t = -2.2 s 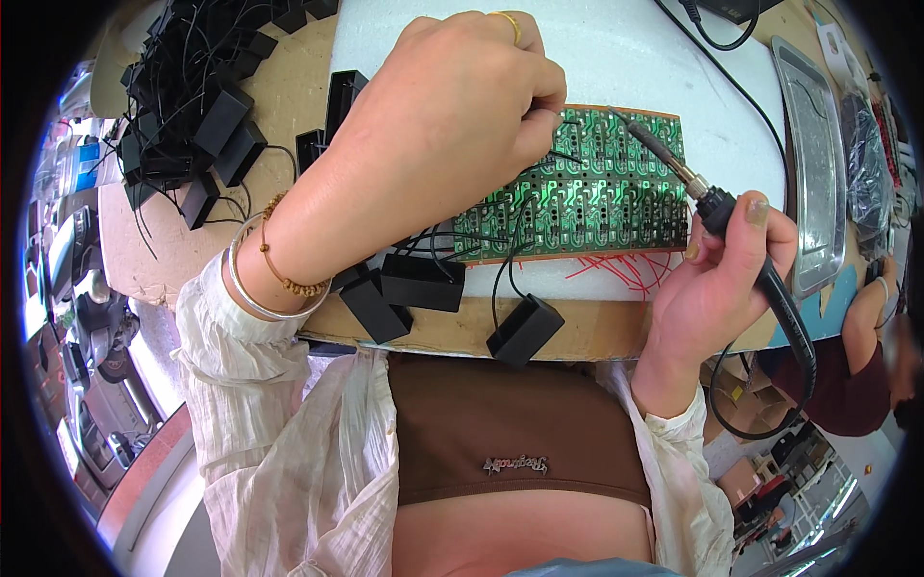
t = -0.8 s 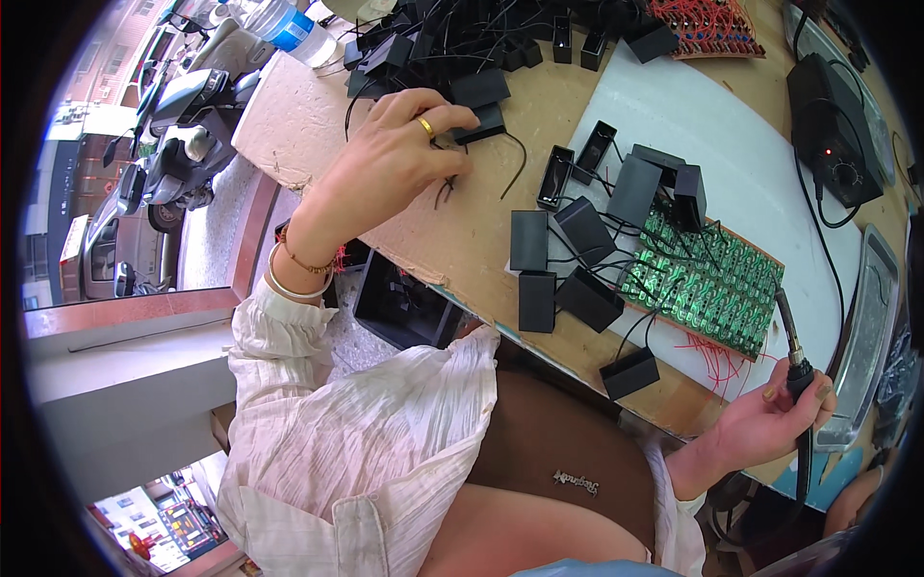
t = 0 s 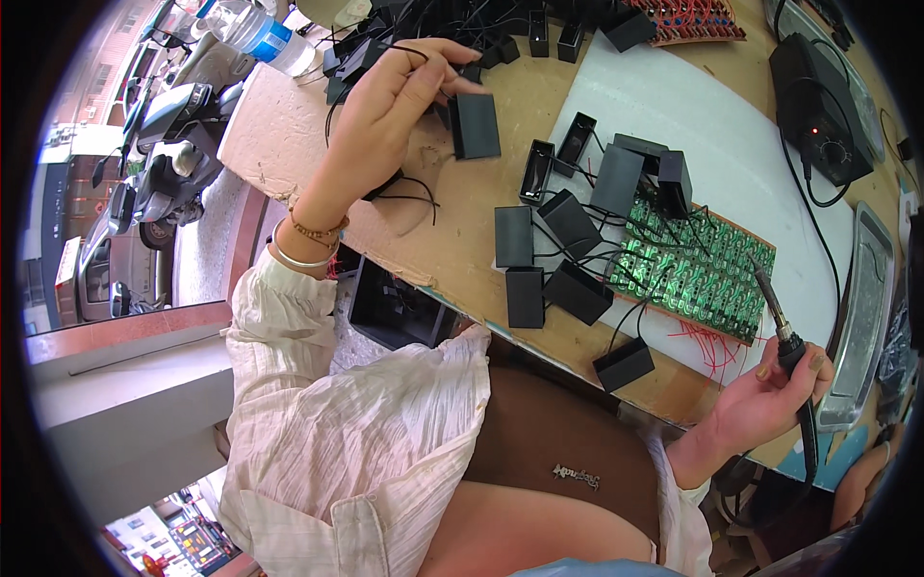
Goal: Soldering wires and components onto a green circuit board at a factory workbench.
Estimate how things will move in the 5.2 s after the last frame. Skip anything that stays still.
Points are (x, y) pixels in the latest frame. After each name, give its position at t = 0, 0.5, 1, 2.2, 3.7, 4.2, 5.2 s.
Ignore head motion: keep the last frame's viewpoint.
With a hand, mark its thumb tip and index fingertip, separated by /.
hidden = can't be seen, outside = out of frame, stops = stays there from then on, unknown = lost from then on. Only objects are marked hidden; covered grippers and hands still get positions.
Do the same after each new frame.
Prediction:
soldering iron: (791, 351) (792, 346) (791, 356) (729, 388) (725, 393) stops
black plastic case with wires: (475, 125) (467, 163) (493, 163) hidden hidden hidden hidden
left hand: (446, 71)/(463, 73) (469, 143)/(505, 111) (497, 171)/(533, 131) (652, 272)/(655, 262) (642, 282)/(649, 272) (665, 290)/(673, 280) unknown
right hand: (814, 359)/(811, 348) (822, 352)/(809, 348) (819, 357)/(807, 353) (758, 398)/(748, 396) (745, 396)/(748, 398) stops

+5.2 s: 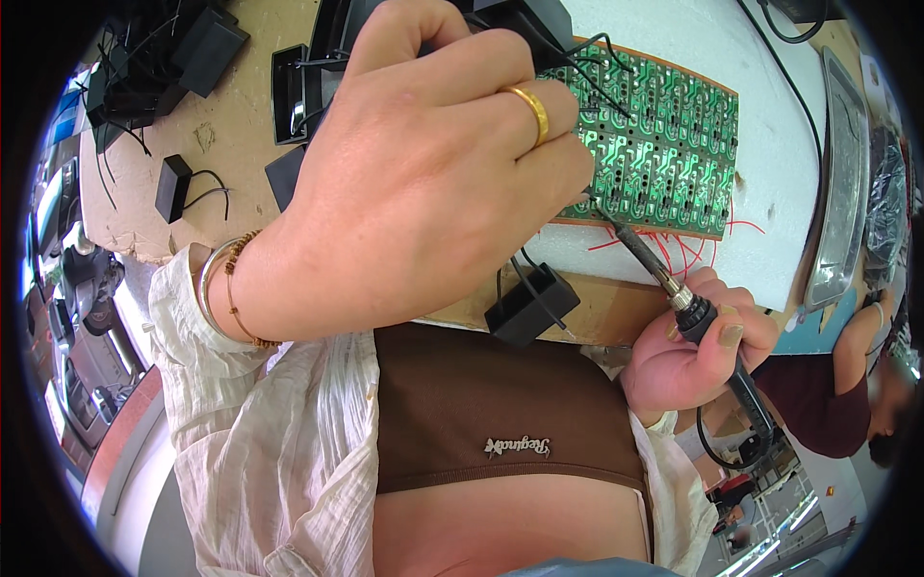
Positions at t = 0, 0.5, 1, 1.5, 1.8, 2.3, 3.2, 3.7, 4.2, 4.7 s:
soldering iron: (697, 317) (709, 320) (713, 314) (709, 310) (716, 305) (727, 297) (704, 282) (708, 284) (708, 290) (719, 292)
right hand: (727, 328)/(730, 318) (744, 334)/(740, 316) (750, 323)/(739, 313) (746, 316)/(739, 310) (754, 308)/(746, 303) (754, 319)/(765, 303) (733, 288)/(741, 289) (736, 291)/(744, 287) (737, 296)/(744, 292) (754, 305)/(754, 297)

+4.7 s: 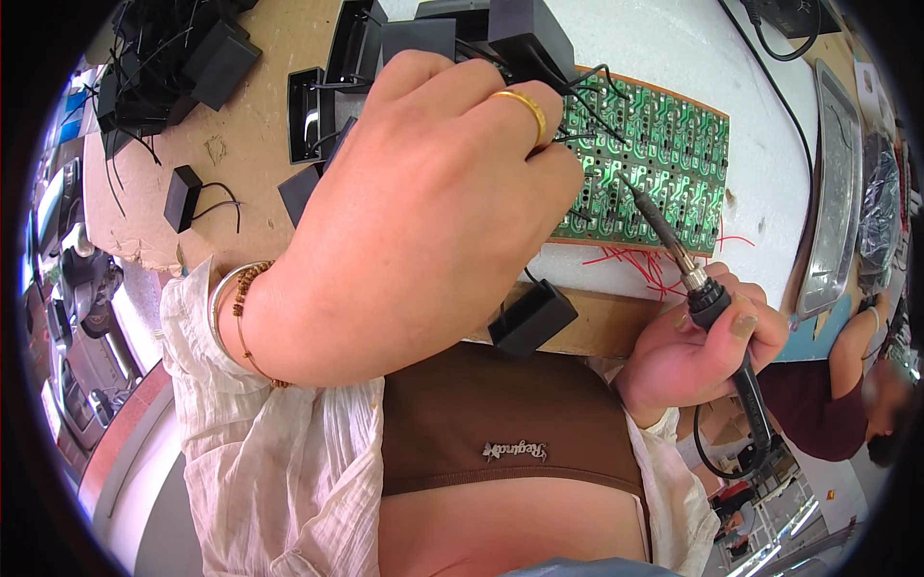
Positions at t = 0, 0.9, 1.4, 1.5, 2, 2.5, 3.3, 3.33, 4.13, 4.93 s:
soldering iron: (707, 301) (706, 306) (714, 306) (713, 307) (705, 308) (711, 319) (708, 324) (707, 324) (704, 324) (700, 329)
black plastic case with wires: (182, 199) (182, 199) (207, 222) (211, 227) (218, 225) (318, 400) hidden hidden hidden hidden
left hand: (504, 185)/(536, 170) (530, 210)/(534, 191) (225, 215)/(220, 158) (236, 204)/(232, 158) (223, 195)/(222, 186) (229, 354)/(202, 215) (546, 196)/(568, 189) (546, 187)/(568, 180) (552, 202)/(572, 188) (542, 227)/(573, 216)
right hand: (739, 312)/(740, 305) (737, 323)/(725, 310) (745, 308)/(735, 306) (746, 309)/(736, 307) (739, 324)/(733, 309) (736, 331)/(738, 323) (737, 338)/(737, 325) (738, 338)/(737, 324) (731, 343)/(738, 322) (728, 345)/(733, 330)

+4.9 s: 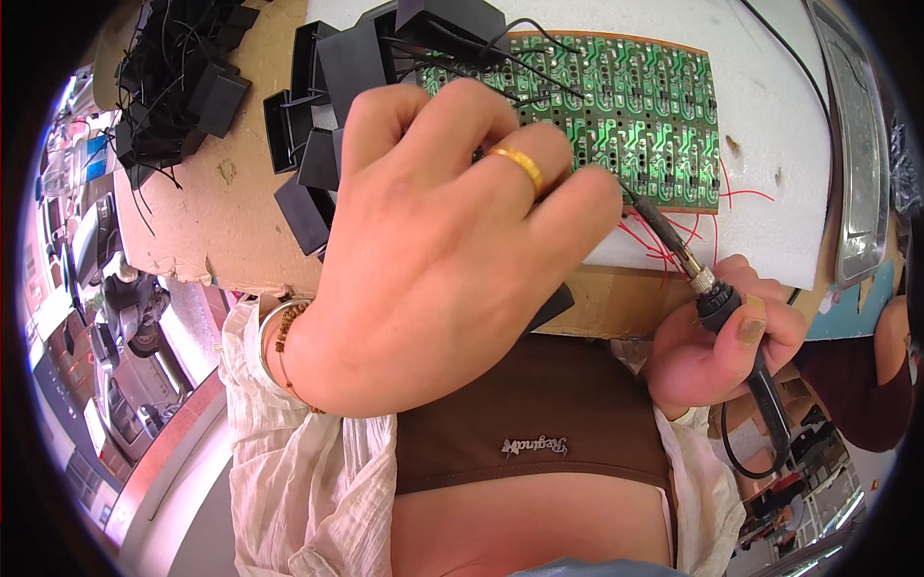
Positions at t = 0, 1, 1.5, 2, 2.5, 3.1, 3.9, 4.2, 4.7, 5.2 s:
left hand: (532, 210)/(557, 195) (528, 187)/(546, 172) (536, 202)/(561, 183) (546, 205)/(572, 185) (545, 202)/(570, 188) (549, 204)/(570, 187) (546, 200)/(567, 190) (546, 203)/(567, 186) (541, 207)/(561, 179) (557, 158)/(559, 144)
right hand: (746, 321)/(756, 306) (735, 318)/(752, 299) (733, 318)/(751, 307) (741, 315)/(751, 309) (745, 311)/(755, 306) (753, 319)/(756, 312) (760, 321)/(761, 315) (760, 321)/(761, 311) (751, 309)/(747, 307) (756, 303)/(767, 301)

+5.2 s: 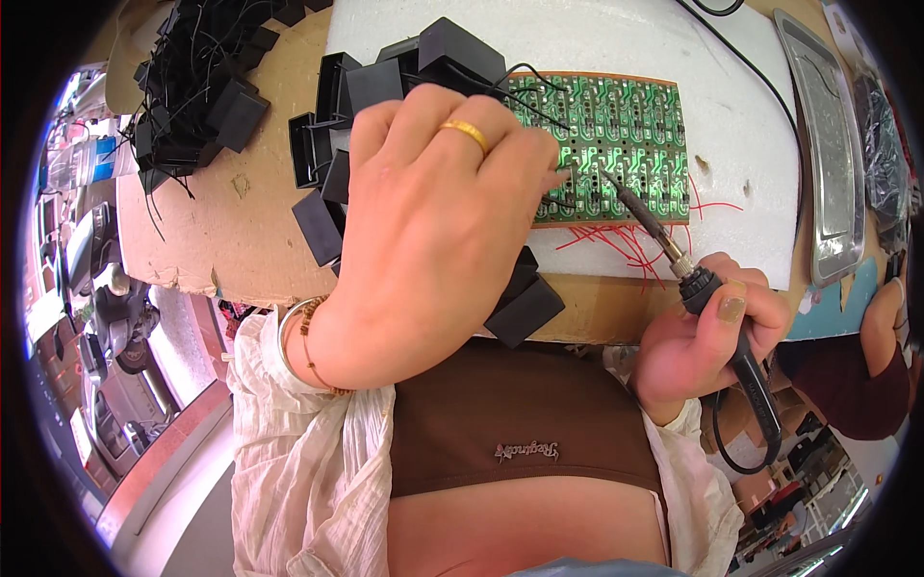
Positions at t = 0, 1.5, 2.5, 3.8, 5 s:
soldering iron: (700, 288) (691, 264) (708, 274) stops
black plastic case with wires: (517, 274) (541, 279) hidden (516, 259) (516, 259)
black plastic case with wires: (237, 114) (237, 114) (237, 114) (237, 114) (249, 169)
right hand: (725, 292)/(738, 292) (717, 259)/(728, 265) (739, 276)/(742, 275) (737, 278)/(727, 282) (731, 276)/(733, 277)

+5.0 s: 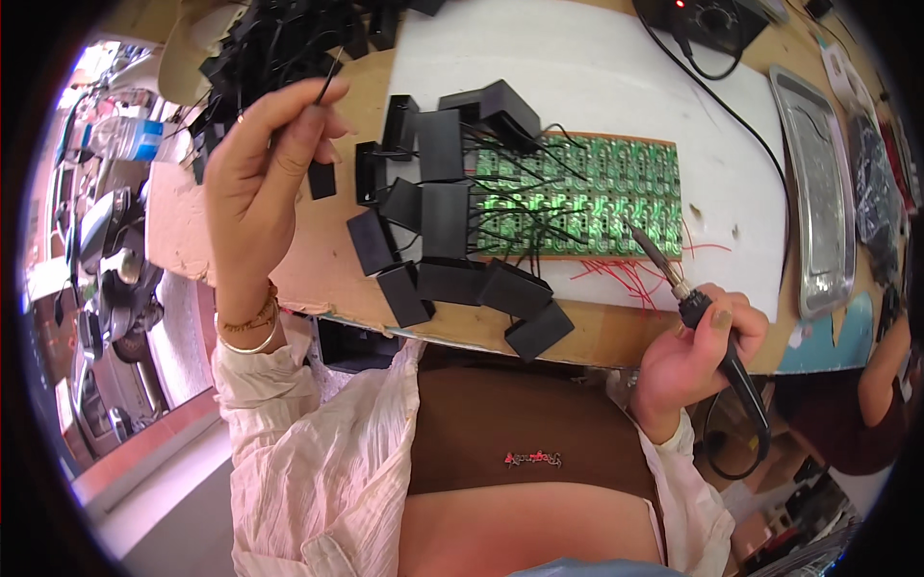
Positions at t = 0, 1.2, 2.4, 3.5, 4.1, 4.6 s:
soldering iron: (696, 307) (707, 279) (695, 279) (697, 282) (709, 291) (718, 302)
left hand: (315, 121)/(333, 92) (592, 170)/(571, 165) (584, 166)/(563, 164) (582, 164)/(567, 165) (579, 164)/(566, 169) (589, 165)/(569, 164)
right hand: (721, 307)/(724, 310) (734, 278)/(745, 285) (719, 270)/(731, 286) (728, 267)/(733, 288) (738, 279)/(739, 296) (749, 298)/(748, 308)

